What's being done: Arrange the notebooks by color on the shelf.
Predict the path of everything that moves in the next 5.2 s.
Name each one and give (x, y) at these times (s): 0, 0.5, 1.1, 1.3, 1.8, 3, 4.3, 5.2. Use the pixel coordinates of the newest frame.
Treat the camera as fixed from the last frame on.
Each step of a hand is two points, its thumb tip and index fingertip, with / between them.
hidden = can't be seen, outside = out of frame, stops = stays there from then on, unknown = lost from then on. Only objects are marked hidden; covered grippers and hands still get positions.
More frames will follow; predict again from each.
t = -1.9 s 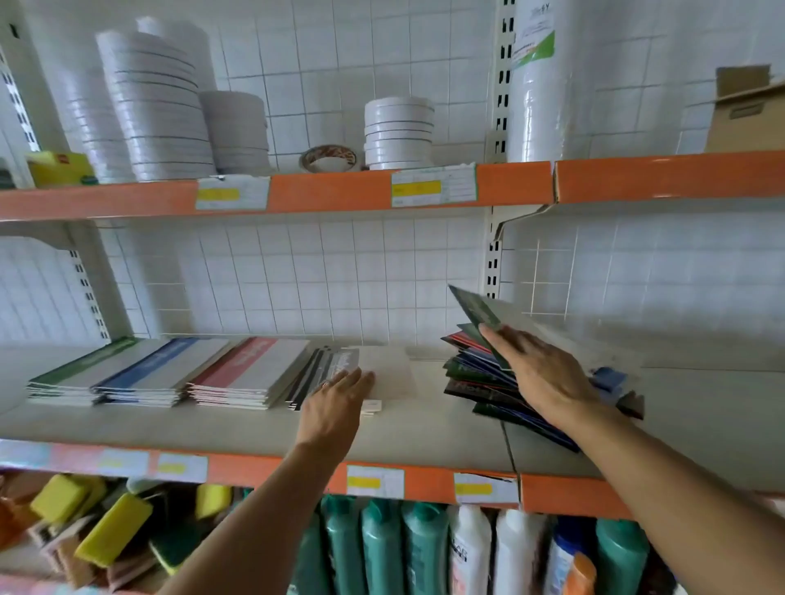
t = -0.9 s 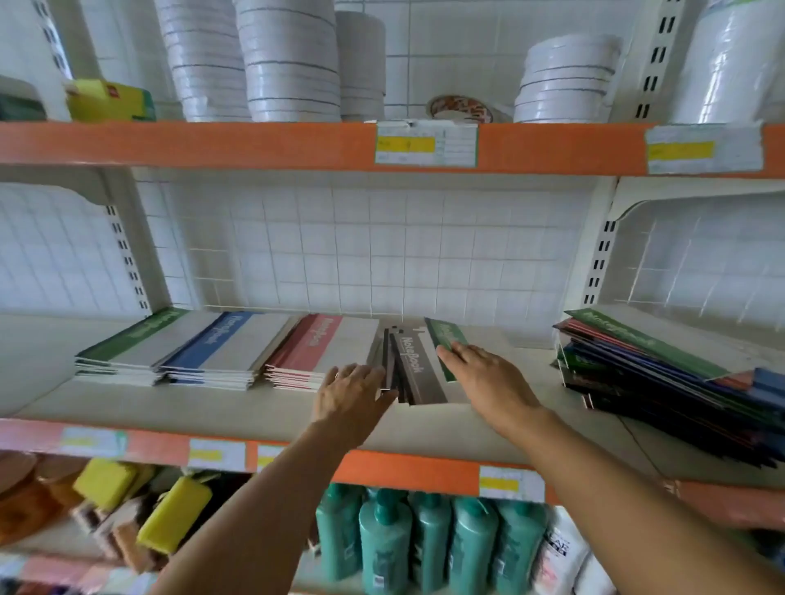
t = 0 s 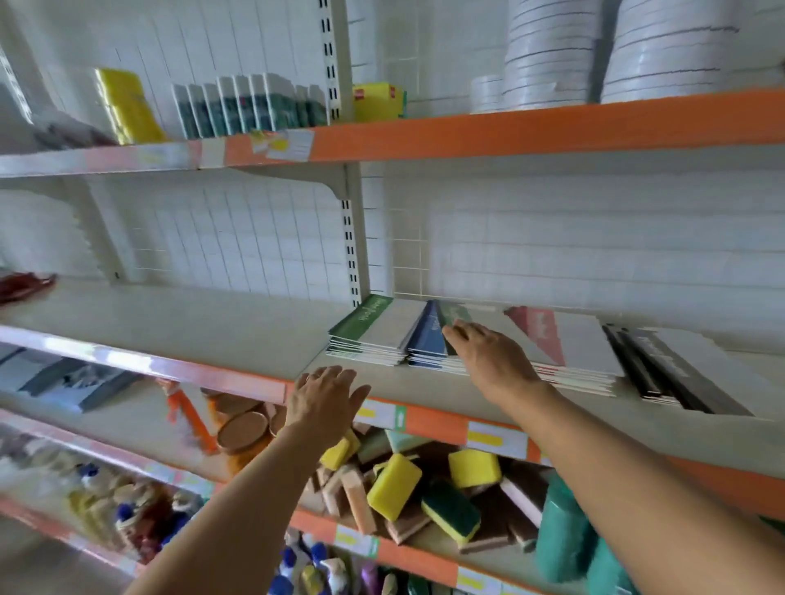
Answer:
green-striped notebook: (481, 326) (400, 306) (383, 321) stops
left hand: (367, 382)/(356, 369) (320, 339)/(315, 333) (308, 326)/(308, 321) (313, 324)/(315, 318) (373, 334)/(381, 325) outside outside outside
right hand: (472, 346)/(444, 315) (380, 317)/(360, 295) (323, 339)/(344, 313) (324, 339)/(350, 313) (403, 356)/(434, 337) outside outside outside

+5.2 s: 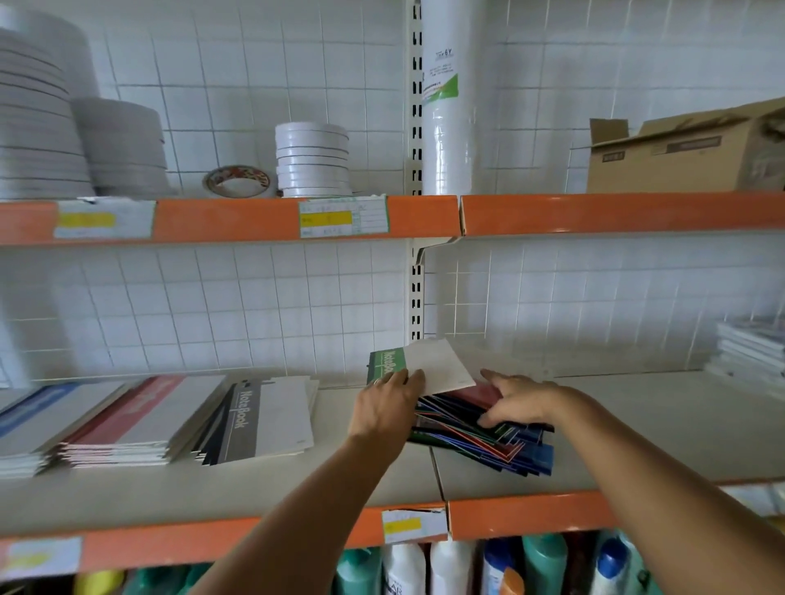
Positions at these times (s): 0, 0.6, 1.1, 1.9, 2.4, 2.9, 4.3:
green-striped notebook: (420, 368) (383, 380) (358, 393) (18, 450) outside outside outside
red-striped notebook: (485, 390) (476, 377) (471, 372) (195, 403) (92, 413) (125, 409) (149, 407)
left hand: (405, 393)/(419, 368) (368, 400)/(384, 368) (336, 415)/(360, 375) (15, 469)/(70, 416) outside outside outside
right hand: (475, 421)/(479, 365) (449, 414)/(476, 393) (482, 394)/(467, 376) (233, 420)/(182, 383) (115, 433)/(87, 407) (74, 459)/(113, 413) (64, 449)/(111, 425)

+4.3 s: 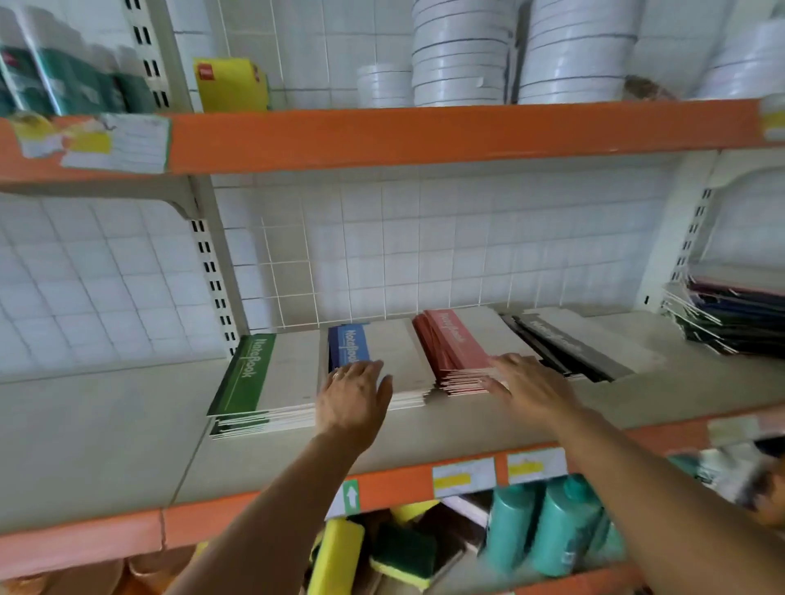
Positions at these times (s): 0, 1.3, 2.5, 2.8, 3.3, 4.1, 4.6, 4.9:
red-striped notebook: (740, 276) (740, 276) (763, 290) (756, 292) (764, 295) (685, 329) (547, 352) (509, 347)
blue-striped notebook: hidden outside outside outside outside (783, 284) (642, 308) (600, 297)
left hand: (387, 372)/(382, 359) outside outside outside outside (743, 351)/(724, 316) (568, 371)/(566, 335) (522, 376)/(526, 346)
right hand: (480, 375)/(486, 354) outside outside outside outside outside (713, 325)/(662, 294) (666, 312)/(621, 281)

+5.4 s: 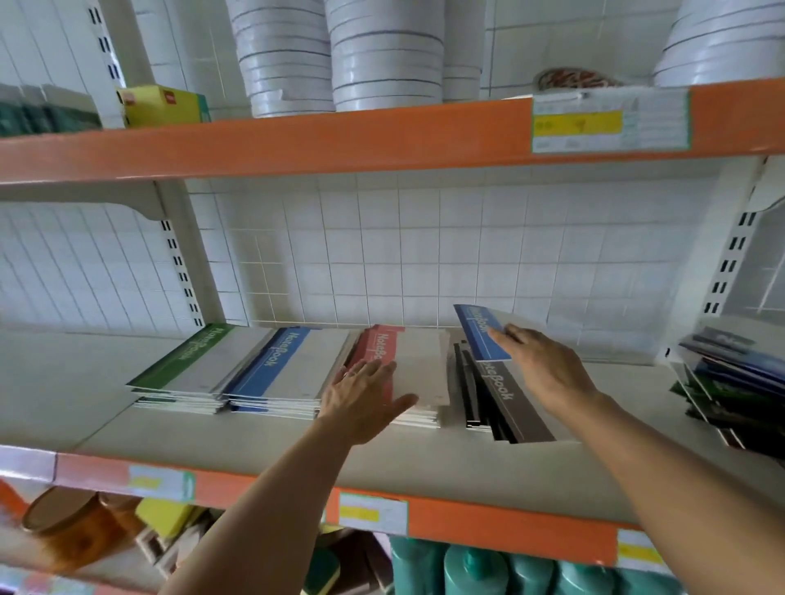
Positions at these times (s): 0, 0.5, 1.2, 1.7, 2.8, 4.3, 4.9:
blue-striped notebook: (500, 331) (378, 327) (299, 358) stops
blue-striped notebook: (751, 343) (751, 343) (751, 343) (751, 343) (751, 343) (700, 360) (686, 351)
left hand: (417, 394)/(394, 356) (291, 375)/(285, 358) (210, 357)/(217, 346) (259, 358)/(266, 346) outside/(767, 459) outside outside
right hand: (536, 353)/(490, 314) (398, 350)/(361, 308) (259, 391)/(264, 360) (286, 380)/(305, 352) outside outside outside

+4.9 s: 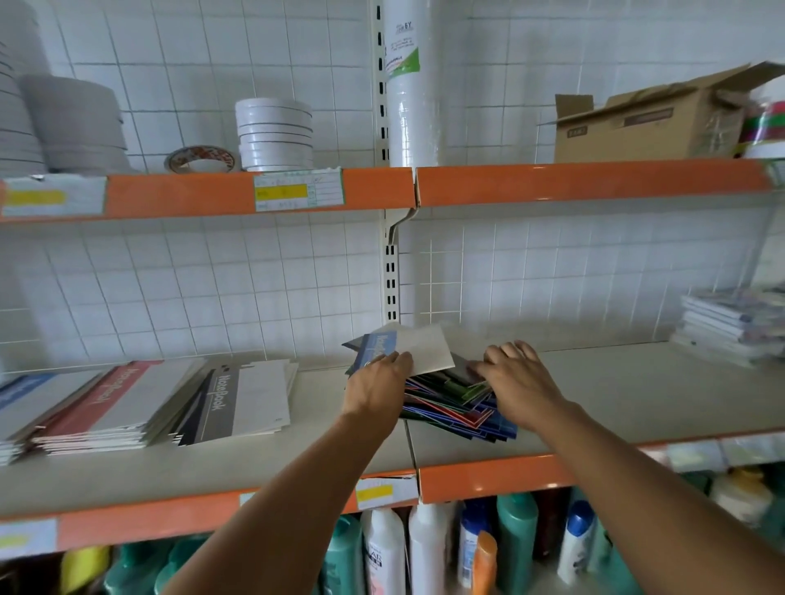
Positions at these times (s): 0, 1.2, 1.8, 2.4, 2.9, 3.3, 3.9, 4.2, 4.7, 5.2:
blue-striped notebook: (402, 351) (156, 390) (95, 402) (12, 410) (20, 411) (30, 405) stops
gray-striped notebook: (478, 350) (247, 374) (233, 391) (231, 387) (223, 389) (229, 394) stops
gray-striped notebook: hidden (427, 344) (427, 344) (427, 344) (427, 344) (427, 344) (427, 344) (427, 344) (423, 350) (410, 355)
left hand: (388, 377)/(406, 354) (110, 413)/(145, 371) outside/(45, 409) outside outside (54, 420)/(74, 392) (291, 427)/(301, 402) (387, 394)/(393, 369) (466, 386)/(454, 364) (395, 393)/(411, 365)
right hand: (500, 381)/(464, 356) (276, 395)/(226, 361) (221, 431)/(202, 404) (201, 434)/(203, 405) (185, 437)/(196, 402) (202, 449)/(214, 407) (416, 437)/(424, 397) (496, 432)/(483, 398) (506, 403)/(481, 347) (502, 387)/(465, 354)

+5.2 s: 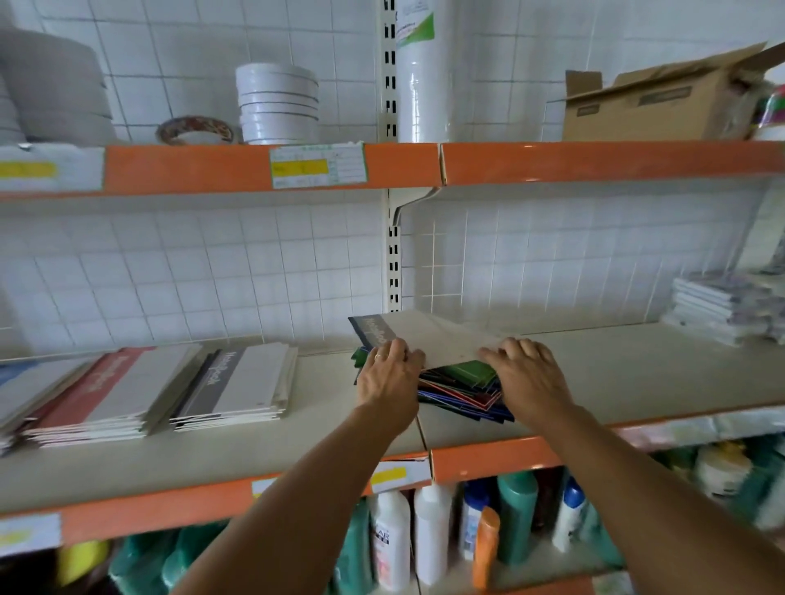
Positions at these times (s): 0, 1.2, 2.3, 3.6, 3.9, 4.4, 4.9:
gray-striped notebook: (415, 339) (278, 381) (85, 426) (251, 384) (251, 384) (251, 384) hidden
green-striped notebook: (472, 364) (395, 367) (193, 379) (222, 345) (82, 365) outside outside
left hand: (407, 377)/(422, 349) (242, 425)/(274, 372) outside/(24, 406) (96, 406)/(93, 386) outside outside outside
right hand: (513, 370)/(474, 337) (440, 392)/(369, 356) (231, 403)/(177, 359) (246, 370)/(194, 325) (115, 388)/(55, 347) outside outside

